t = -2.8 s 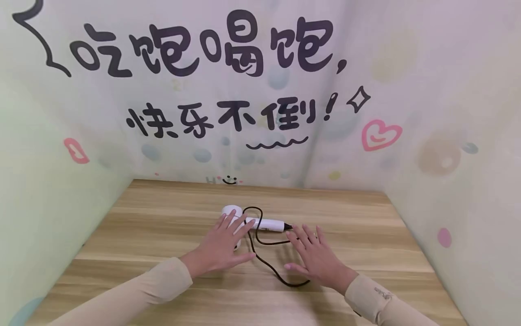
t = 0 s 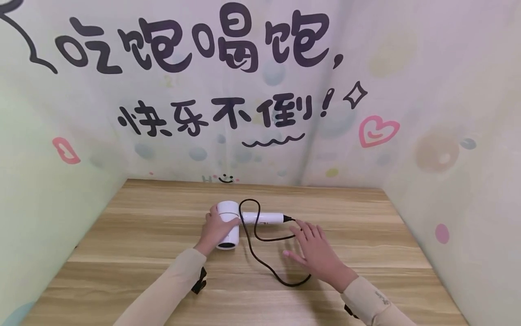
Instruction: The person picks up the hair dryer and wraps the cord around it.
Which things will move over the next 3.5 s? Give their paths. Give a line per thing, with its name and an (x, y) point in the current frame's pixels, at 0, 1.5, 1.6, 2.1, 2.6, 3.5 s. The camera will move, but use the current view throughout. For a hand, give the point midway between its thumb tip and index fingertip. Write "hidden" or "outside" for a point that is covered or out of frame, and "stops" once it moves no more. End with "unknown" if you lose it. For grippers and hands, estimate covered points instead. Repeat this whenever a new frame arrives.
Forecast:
white hair dryer: (237, 219) (234, 214) (234, 214) (234, 213) (230, 208) (241, 214)
black power cord: (252, 253) (250, 272) (250, 279) (259, 271) (264, 271) (279, 269)
left hand: (227, 212) (224, 208) (224, 209) (225, 207) (220, 204) (232, 206)
right hand: (286, 238) (307, 220) (308, 220) (309, 222) (305, 233) (286, 233)

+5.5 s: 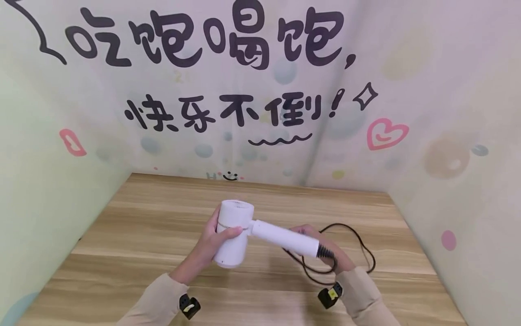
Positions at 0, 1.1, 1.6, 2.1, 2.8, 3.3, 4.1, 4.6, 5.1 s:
white hair dryer: (248, 231) (252, 232) (247, 228) (241, 223) (246, 227) (247, 229) (251, 250) (256, 252) (249, 240)
black power cord: (328, 270) (344, 235) (338, 244) (331, 251) (334, 249) (335, 250) (294, 260) (275, 230) (269, 227)
left hand: (238, 216) (250, 222) (240, 215) (233, 216) (238, 217) (239, 217) (247, 235) (253, 240) (245, 228)
right hand: (287, 242) (265, 230) (254, 229) (248, 237) (251, 236) (251, 238) (280, 268) (282, 230) (269, 228)

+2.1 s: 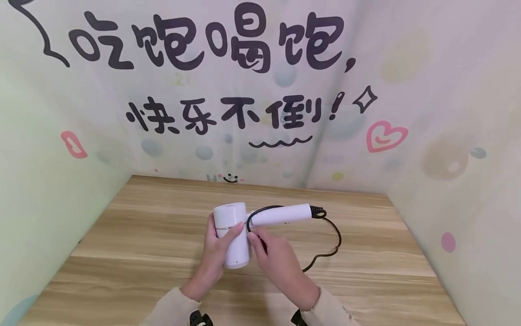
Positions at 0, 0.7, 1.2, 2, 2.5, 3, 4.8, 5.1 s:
white hair dryer: (243, 225) (248, 228) (248, 230) (253, 251) (257, 253) (251, 241) (253, 247) (256, 253)
black power cord: (332, 253) (335, 250) (336, 251) (294, 262) (276, 232) (271, 229) (262, 242) (264, 252)
left hand: (234, 218) (239, 219) (240, 219) (248, 237) (255, 241) (246, 230) (249, 230) (254, 233)
right hand: (250, 238) (252, 237) (253, 240) (281, 270) (283, 232) (270, 230) (275, 258) (280, 245)

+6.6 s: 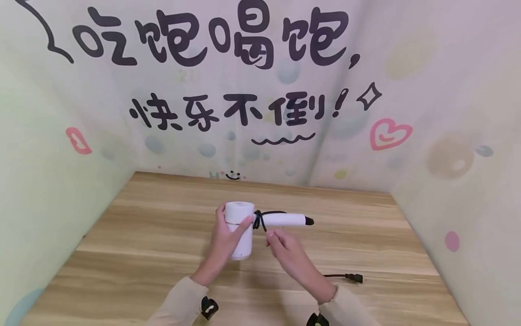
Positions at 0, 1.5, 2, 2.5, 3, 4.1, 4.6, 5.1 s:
white hair dryer: (248, 224) (255, 242) (259, 248) (260, 242) (245, 230) (237, 225) (247, 235) (248, 243)
black power cord: (259, 219) (264, 241) (268, 250) (272, 246) (261, 225) (246, 218) (258, 230) (259, 242)
left hand: (240, 210) (249, 223) (258, 231) (260, 231) (241, 221) (228, 215) (238, 221) (243, 229)
right hand: (266, 239) (284, 247) (287, 245) (283, 236) (274, 238) (255, 263) (268, 258) (285, 246)

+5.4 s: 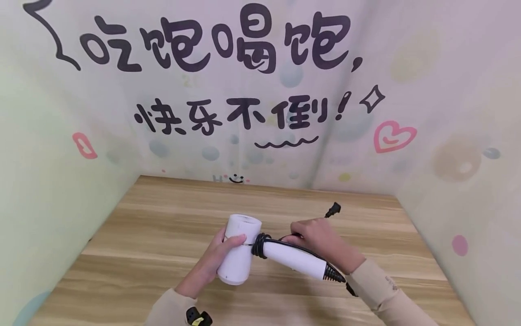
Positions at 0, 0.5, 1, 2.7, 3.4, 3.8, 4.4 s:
white hair dryer: (251, 246) (254, 251) (253, 245) (252, 254) (256, 248) (254, 238) (252, 233)
black power cord: (260, 244) (265, 252) (265, 243) hidden (269, 246) (265, 236) (263, 230)
left hand: (245, 233) (252, 236) (249, 231) (247, 237) (251, 231) (246, 225) (246, 222)
right hand: (291, 239) (307, 222) (288, 233) unknown

